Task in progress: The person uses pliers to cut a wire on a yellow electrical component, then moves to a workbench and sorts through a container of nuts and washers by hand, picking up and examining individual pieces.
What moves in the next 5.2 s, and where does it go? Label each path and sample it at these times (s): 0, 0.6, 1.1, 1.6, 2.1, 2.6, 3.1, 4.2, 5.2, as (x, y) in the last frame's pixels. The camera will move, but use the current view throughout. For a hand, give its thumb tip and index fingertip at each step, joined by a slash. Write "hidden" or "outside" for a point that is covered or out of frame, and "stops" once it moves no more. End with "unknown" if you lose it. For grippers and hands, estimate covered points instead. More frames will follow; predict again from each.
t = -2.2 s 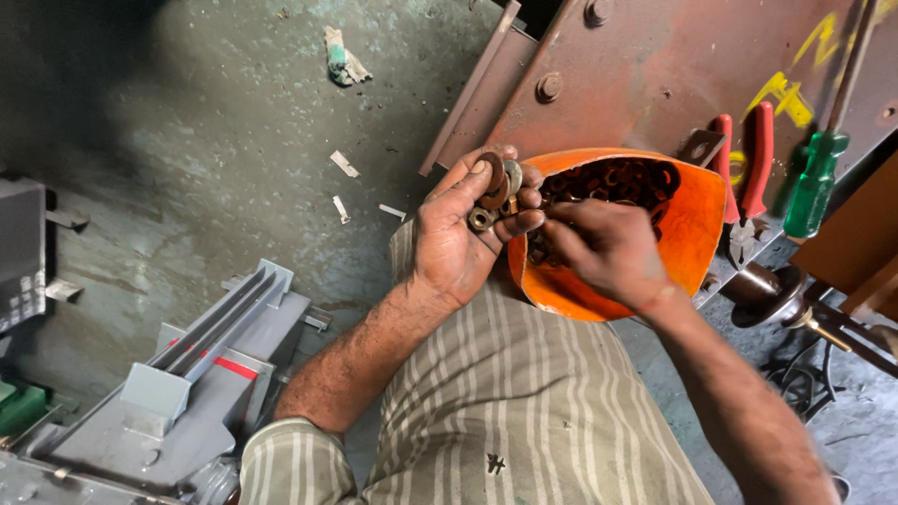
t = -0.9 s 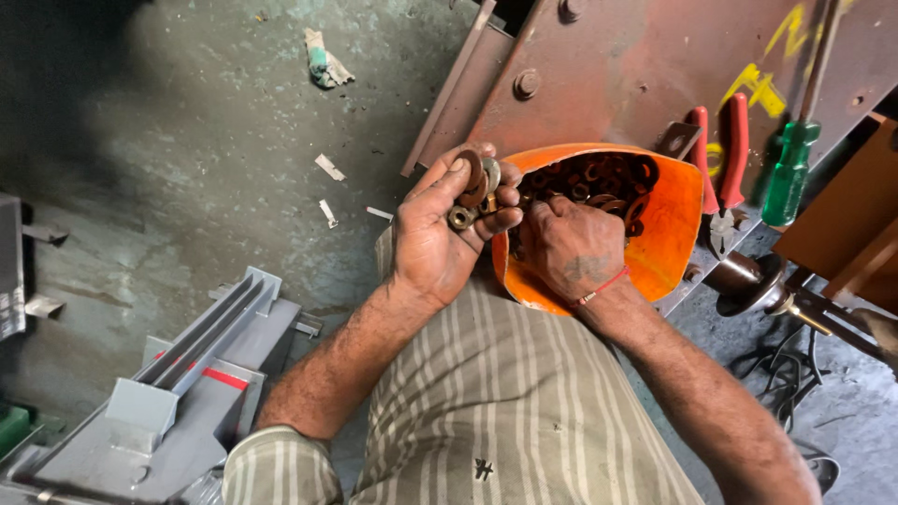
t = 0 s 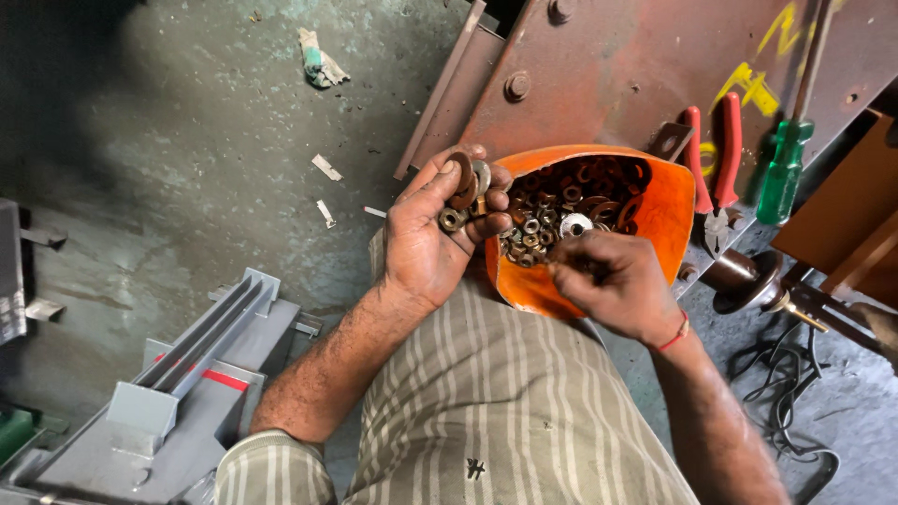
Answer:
right hand: (558, 269)/(557, 261) (626, 237)/(633, 225) (538, 238)/(534, 213) (490, 212)/(498, 202) (592, 263)/(573, 273) (566, 277)/(565, 270) (536, 256)/(523, 216) (534, 196)/(536, 197) (576, 266)/(567, 250)

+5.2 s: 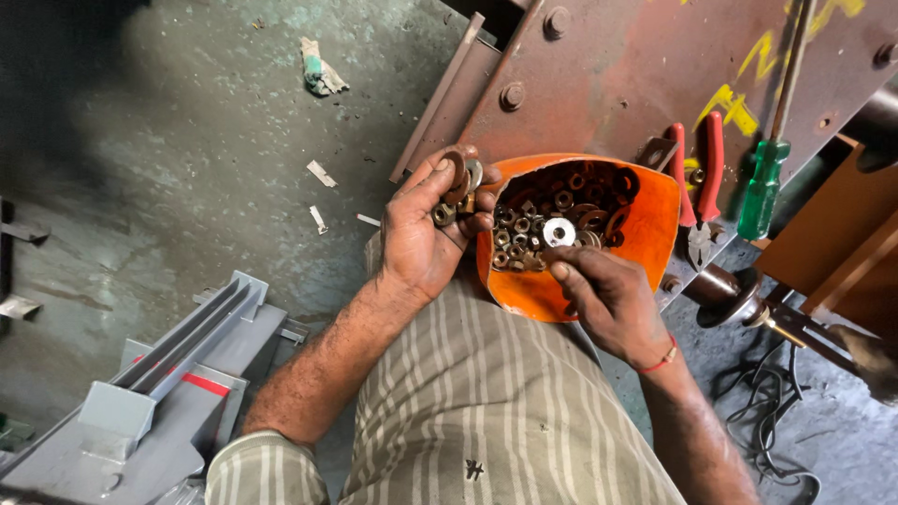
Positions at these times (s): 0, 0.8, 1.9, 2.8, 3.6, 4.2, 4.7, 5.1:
bunch of large washers and nuts: (457, 187) (456, 186) (452, 190) (462, 201) (450, 166) (424, 150) (448, 168) (448, 168)
left hand: (440, 162)/(469, 153) (440, 164)/(468, 157) (436, 167)/(465, 165) (450, 178)/(475, 159) (445, 141)/(474, 140) (416, 129)/(446, 124) (441, 146)/(468, 145) (443, 145)/(470, 144)
right hand: (566, 270)/(558, 254) (537, 267)/(535, 225) (542, 268)/(559, 214) (515, 247)/(523, 212) (522, 228)/(524, 206) (569, 231)/(584, 222) (554, 240)/(566, 226) (532, 211)/(550, 218)

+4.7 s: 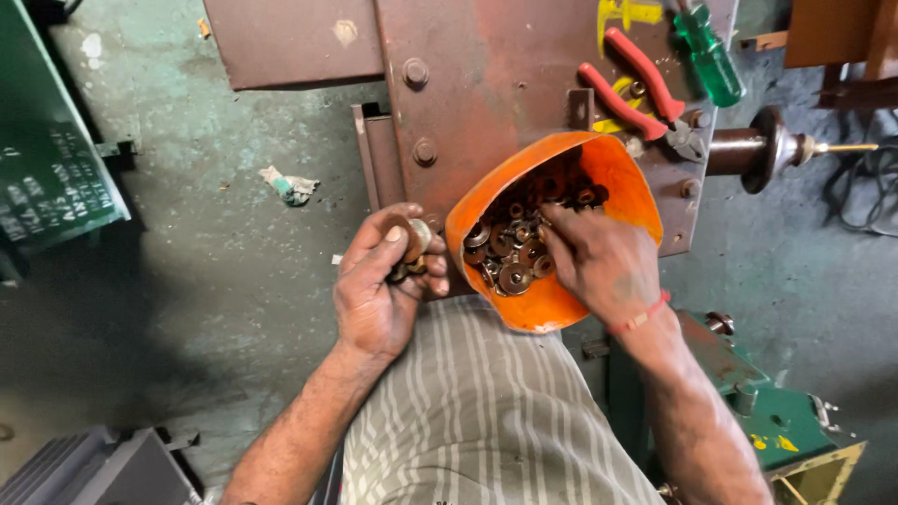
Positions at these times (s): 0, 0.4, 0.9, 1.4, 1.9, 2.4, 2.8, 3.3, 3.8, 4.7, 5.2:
bunch of large washers and nuts: (410, 244) (409, 245) (419, 245) (433, 220) (430, 222) (434, 219) (430, 220) (432, 218) (429, 221) (430, 219) (456, 239)
handful of small brass nuts: hidden hidden (600, 280) (604, 273) (609, 267) (613, 261) (612, 301) hidden hidden hidden (586, 276)
left hand: (390, 234)/(413, 212) (391, 232)/(414, 210) (402, 232)/(424, 212) (416, 207)/(442, 187) (415, 209)/(441, 189) (416, 206)/(441, 185) (412, 209)/(438, 188) (414, 204)/(440, 185) (415, 208)/(437, 189) (415, 209)/(437, 189) (438, 227)/(464, 205)
right hand: (543, 231)/(545, 211) (508, 217)/(529, 211) (560, 267)/(571, 247) (563, 238)/(560, 218) (561, 241)/(557, 223) (589, 272)/(586, 258) (643, 308)/(623, 295) (609, 253)/(608, 237) (547, 275)/(534, 248) (555, 233)/(561, 218) (575, 282)/(590, 279)

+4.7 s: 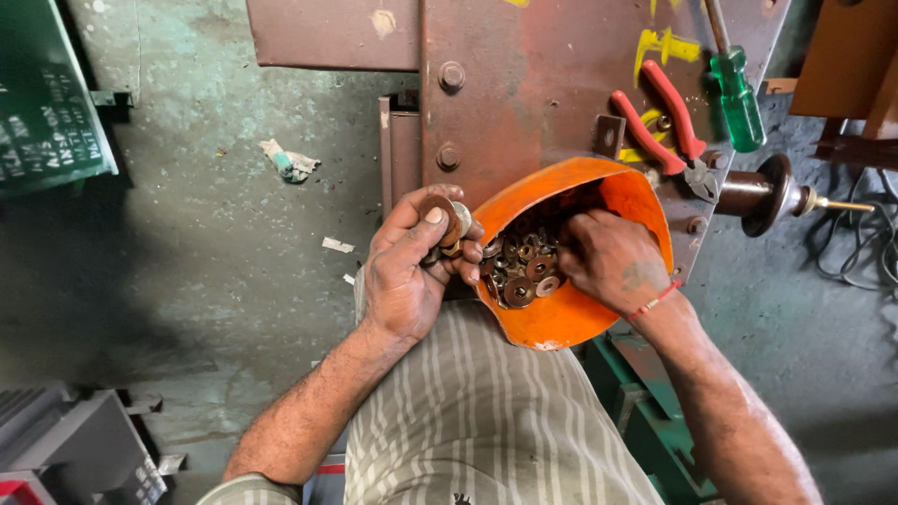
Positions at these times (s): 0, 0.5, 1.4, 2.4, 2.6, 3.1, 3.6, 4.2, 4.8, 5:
bunch of large washers and nuts: (445, 226) (471, 250) (466, 273) (424, 194) (434, 185) (472, 169) (484, 172) (483, 167) (486, 177) (486, 187)
handful of small brass nuts: hidden (589, 301) (598, 358) hidden hidden (562, 298) (558, 300) (554, 302) hidden hidden
left hand: (432, 213)/(456, 195) (455, 237)/(481, 217) (453, 262)/(479, 240) (408, 177)/(438, 155) (420, 168)/(451, 151) (461, 151)/(488, 138) (475, 152)/(502, 144) (474, 146)/(501, 138) (480, 156)/(504, 151) (477, 170)/(502, 157)
right hand: (561, 252)/(569, 238) (577, 305)/(592, 304) (631, 355)/(596, 326) (547, 269)/(547, 229) (549, 265)/(548, 239) (570, 295)/(575, 291) (559, 215)/(567, 222) (564, 283)/(544, 277) (556, 303)/(570, 283) (535, 313)/(543, 285)

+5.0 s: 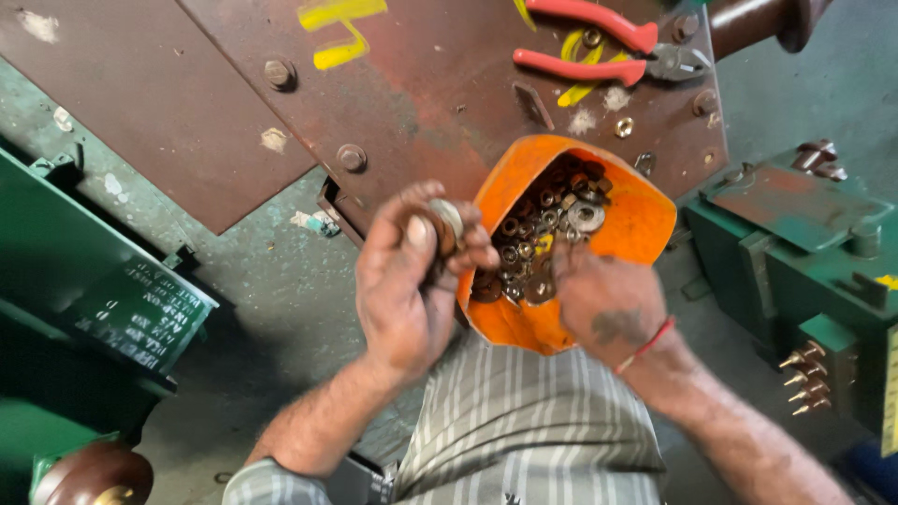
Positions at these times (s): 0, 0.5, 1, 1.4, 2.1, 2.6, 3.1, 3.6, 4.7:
bunch of large washers and nuts: (436, 231) (461, 251) (456, 251) (452, 248) (446, 242) (444, 235) (448, 234) (452, 233) (459, 233)
left hand: (416, 226)/(435, 190) (443, 253)/(465, 215) (439, 251)/(460, 214) (436, 243)/(454, 209) (433, 238)/(449, 203) (431, 230)/(448, 196) (429, 226)/(451, 193) (420, 219)/(453, 188) (427, 220)/(464, 185)
right hand: (574, 274)/(568, 242) (615, 241)/(626, 196) (576, 280)/(578, 242) (555, 299)/(557, 290) (515, 321)/(514, 276) (575, 297)/(573, 266) (535, 358)/(520, 318) (573, 331)/(567, 305) (716, 265)/(633, 260)

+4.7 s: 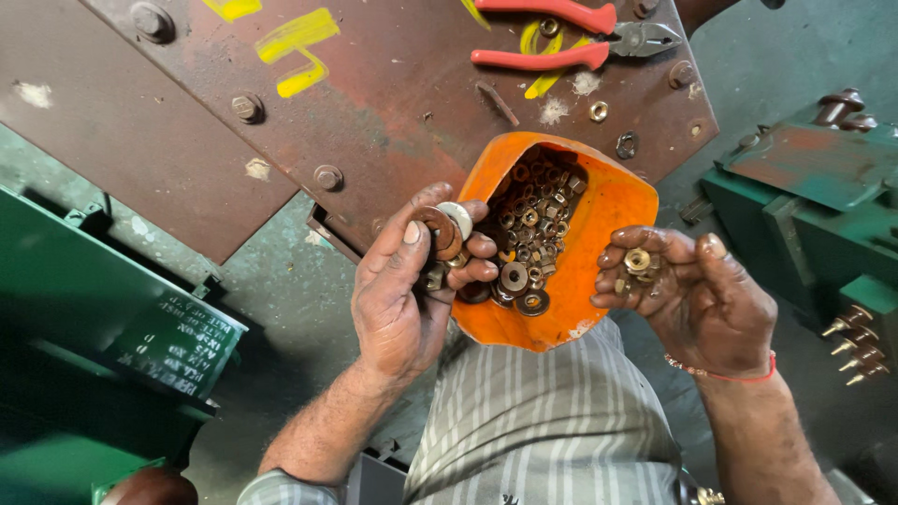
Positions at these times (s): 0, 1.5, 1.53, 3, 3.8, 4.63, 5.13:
bunch of large washers and nuts: (442, 237) (483, 279) (487, 282) (494, 289) (498, 306) (466, 293) (476, 291)
handful of small brass nuts: (637, 268) (599, 308) (601, 308) hidden hidden hidden hidden
flat silver washer: (514, 276) (561, 303) (565, 302) hidden hidden hidden hidden
left hand: (408, 228)/(443, 189) (479, 287)/(487, 256) (483, 291)/(491, 260) (490, 299)/(505, 271) (498, 315)/(514, 286) (460, 300)/(465, 266) (456, 288)/(477, 269)
right hand: (713, 239)/(628, 243) (559, 307)/(559, 300) (565, 306)/(561, 301) (542, 188)/(536, 167) (563, 219)/(561, 196) (538, 266)/(537, 253) (525, 253)/(526, 244)

